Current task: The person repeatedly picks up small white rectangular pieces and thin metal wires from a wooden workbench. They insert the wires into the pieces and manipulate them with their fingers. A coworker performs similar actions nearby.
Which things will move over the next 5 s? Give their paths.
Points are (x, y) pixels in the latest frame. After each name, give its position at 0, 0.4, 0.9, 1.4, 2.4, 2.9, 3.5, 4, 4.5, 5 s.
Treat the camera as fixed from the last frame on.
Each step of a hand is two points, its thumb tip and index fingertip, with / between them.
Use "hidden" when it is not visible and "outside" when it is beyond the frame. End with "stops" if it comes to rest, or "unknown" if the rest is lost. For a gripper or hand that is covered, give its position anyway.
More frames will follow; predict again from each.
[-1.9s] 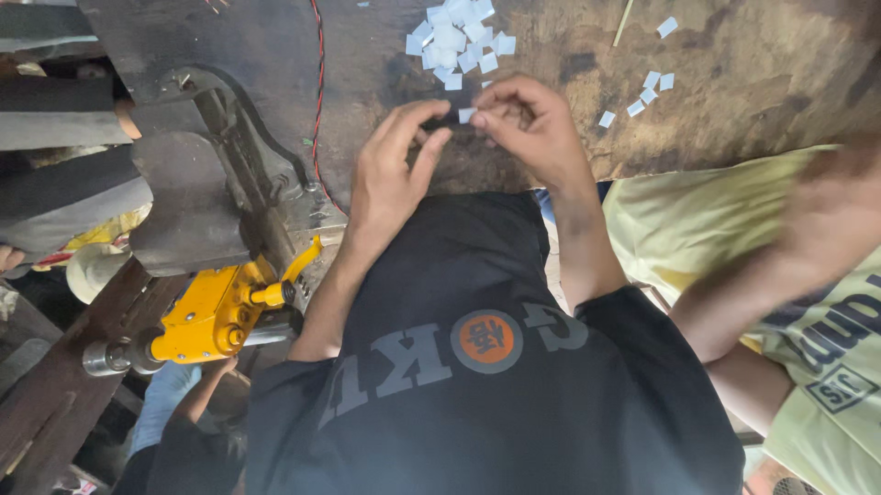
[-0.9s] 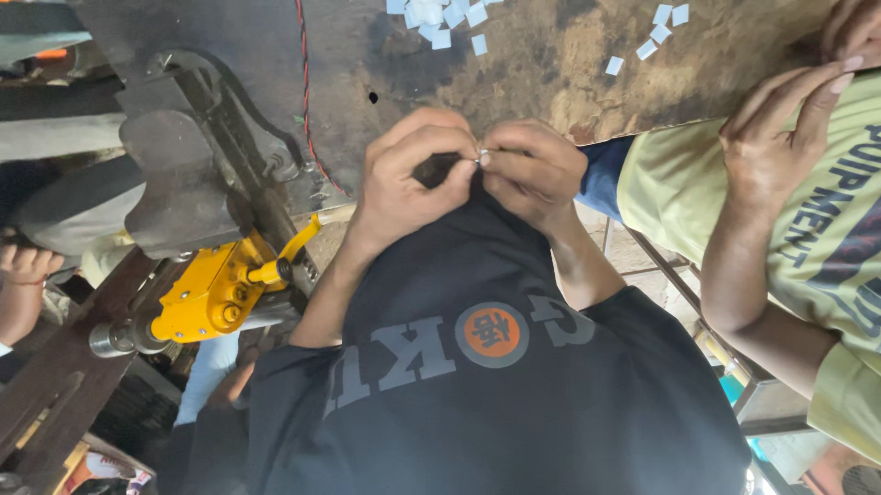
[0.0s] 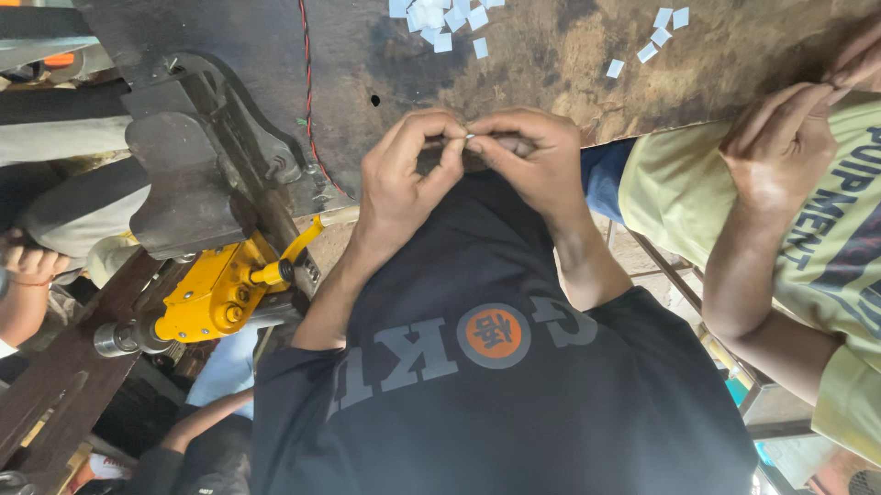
small white rectangular piece: (468, 136) (475, 132) (464, 117) (468, 131) (456, 122) (460, 129) (449, 91) stops
left hand: (460, 143)/(451, 125) (464, 141)/(466, 112) (453, 130)/(448, 96) (456, 140)/(459, 118) (443, 127)/(437, 112) (447, 131)/(440, 122) (430, 124)/(414, 91) (429, 125)/(414, 96) (407, 71)/(380, 8) (441, 88)/(437, 55)
right hand: (477, 142)/(477, 124) (484, 130)/(487, 120) (474, 123)/(475, 99) (484, 132)/(486, 118) (467, 134)/(468, 115) (469, 138)/(471, 119) (479, 71)/(477, 50) (443, 56)/(441, 38) (445, 76)/(444, 55) (472, 56)/(480, 40)

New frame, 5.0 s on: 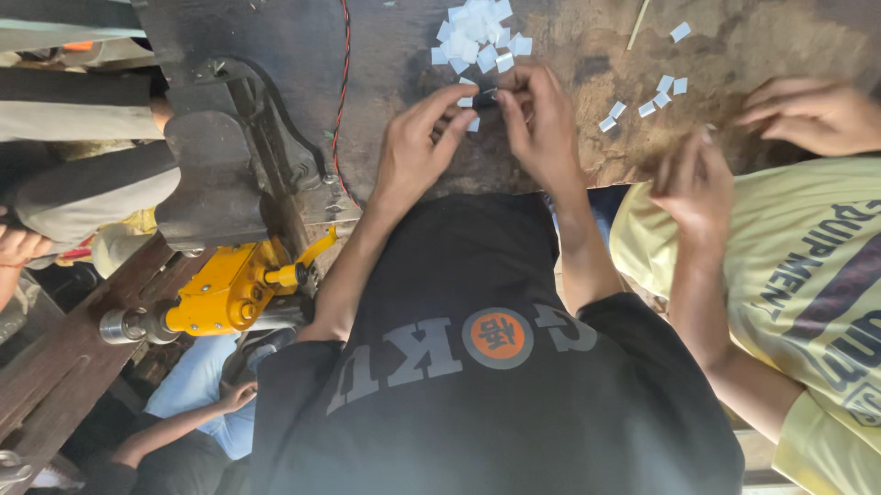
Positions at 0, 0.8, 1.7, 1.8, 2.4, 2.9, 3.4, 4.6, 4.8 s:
small white rectangular piece: (465, 102) (483, 141) (499, 185) (496, 185) (489, 170) (500, 153) (494, 141) (480, 147) (480, 149)
left hand: (467, 119)/(467, 89) (468, 155)/(473, 125) (486, 189)/(484, 173) (486, 189)/(481, 173) (478, 169)/(470, 160) (486, 167)/(490, 140) (482, 153)/(482, 136) (471, 152)/(468, 139) (470, 153)/(466, 142)
right hand: (499, 95)/(508, 82) (493, 150)/(498, 125) (494, 193)/(501, 188) (493, 195)/(500, 189) (490, 179)/(495, 156) (505, 152)/(513, 141) (503, 145)/(505, 129) (493, 155)/(487, 135) (494, 156)/(486, 135)

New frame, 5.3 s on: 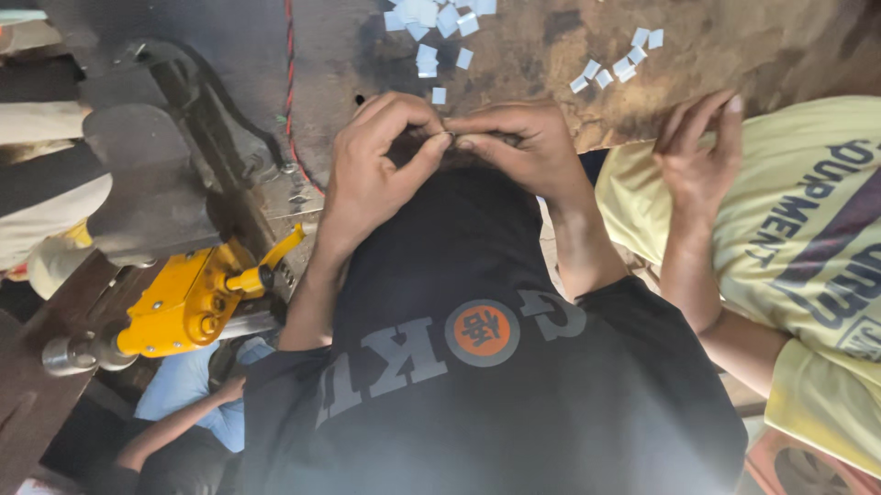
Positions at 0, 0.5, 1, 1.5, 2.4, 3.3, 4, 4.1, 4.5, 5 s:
small white rectangular piece: (452, 135) (459, 130) (458, 115) (444, 87) hidden (461, 96) (459, 121) (458, 126) (456, 146) (456, 146)
small white rectangular piece: hidden hidden hidden hidden hidden (406, 52) (441, 112) (458, 129) (499, 219) (501, 311)
left hand: (442, 138)/(430, 128) (446, 135)/(441, 128) (446, 120)/(444, 108) (421, 103)/(405, 65) (408, 96)/(415, 72) (412, 75)/(401, 37) (428, 105)/(429, 90) (449, 141)/(452, 121) (491, 235)/(489, 210) (485, 320)/(486, 313)
right hand: (466, 142)/(457, 121) (466, 137)/(462, 126) (464, 124)/(459, 112) (451, 99)/(454, 88) (446, 69)/(445, 44) (464, 101)/(463, 77) (458, 117)/(458, 93) (465, 139)/(470, 112) (504, 226)/(522, 204) (492, 305)/(512, 313)

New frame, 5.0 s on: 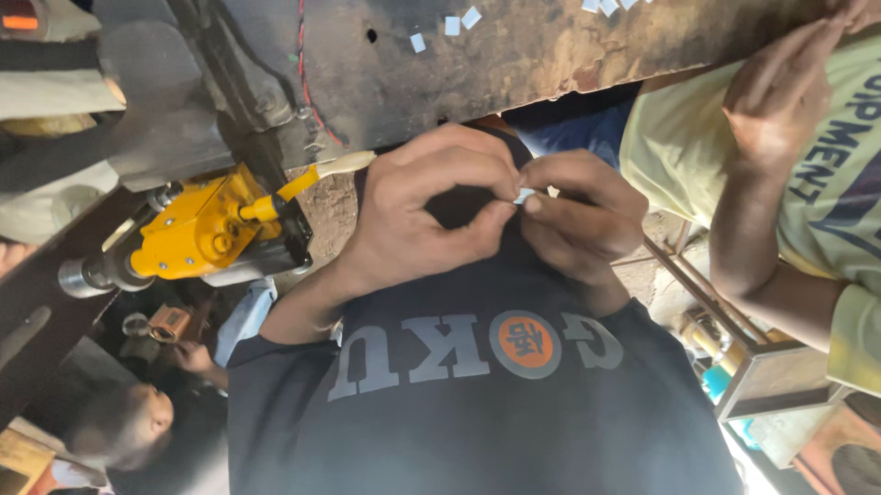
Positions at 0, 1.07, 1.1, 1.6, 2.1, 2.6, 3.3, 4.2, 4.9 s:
small white rectangular piece: (524, 195) (496, 172) (495, 171) (489, 133) (454, 52) (423, 11) (506, 66) (578, 39) (643, 10)
left hand: (507, 204)/(508, 184) (487, 174)/(472, 158) (485, 174)/(469, 157) (474, 154)/(469, 119) (456, 60)/(443, 42) (414, 8)/(395, 7) (482, 79)/(483, 44) (574, 42)/(574, 17) (628, 19)/outside
right hand: (514, 203)/(537, 196) (499, 179)/(503, 151) (498, 176)/(502, 150) (498, 127)/(510, 112) (465, 37)/(454, 33) outside (527, 69)/(523, 43) (579, 60)/(587, 36) (617, 33)/(647, 17)

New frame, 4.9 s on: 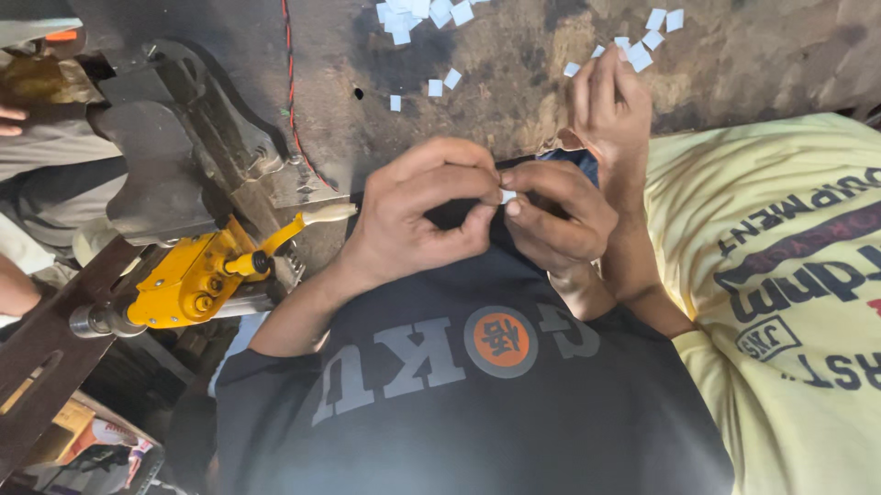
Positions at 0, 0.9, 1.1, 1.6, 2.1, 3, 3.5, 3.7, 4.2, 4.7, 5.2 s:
small white rectangular piece: (507, 195) (479, 170) (474, 164) (476, 141) (418, 121) (397, 124) (411, 94) (414, 102) (431, 115) (430, 121) (497, 61)
left hand: (489, 206)/(487, 190) (464, 173)/(452, 157) (464, 170)/(454, 151) (469, 146)/(468, 123) (424, 128)/(418, 111) (390, 124)/(385, 107) (392, 104)/(386, 66) (399, 103)/(395, 74) (424, 128)/(424, 108) (430, 129)/(430, 113) (379, 135)/(370, 119)
right hand: (495, 199)/(510, 202) (480, 178)/(482, 156) (478, 171)/(480, 152) (489, 145)/(491, 132) (459, 143)/(457, 122) (446, 170)/(443, 143) (480, 160)/(482, 135) (476, 166)/(477, 141) (483, 168)/(486, 144) (476, 188)/(481, 158) (503, 84)/(515, 65)

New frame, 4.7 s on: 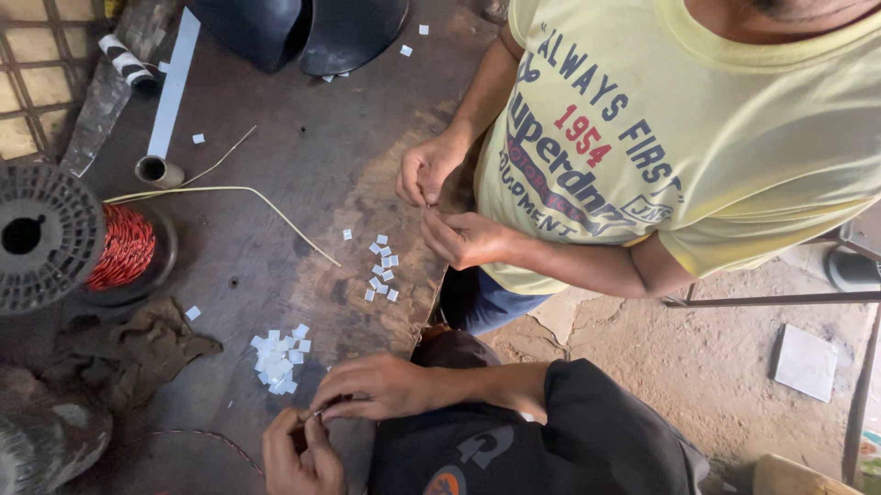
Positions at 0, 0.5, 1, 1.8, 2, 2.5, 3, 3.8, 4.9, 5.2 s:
small white rectangular piece: (315, 414) (339, 345) (336, 365) stops
small white rectangular piece: hidden hidden hidden hidden hidden hidden (280, 335) (298, 410) (310, 422) (332, 432)
left hand: (313, 418)/(306, 412) (290, 453)/(282, 451) (295, 458)/(288, 465) (314, 448)/(306, 449) (315, 446)/(307, 449) (315, 445)/(312, 443) (325, 447)/(321, 443) (292, 432)/(276, 422) (303, 440)/(289, 435) (326, 459)/(309, 455)
right hand: (333, 422)/(317, 408) (338, 354)/(331, 343) (327, 381)/(313, 371) (302, 356)/(285, 357) (309, 352)/(290, 353) (327, 353)/(304, 345) (308, 356)/(279, 350) (311, 403)/(298, 384) (329, 412)/(316, 401) (351, 426)/(338, 424)

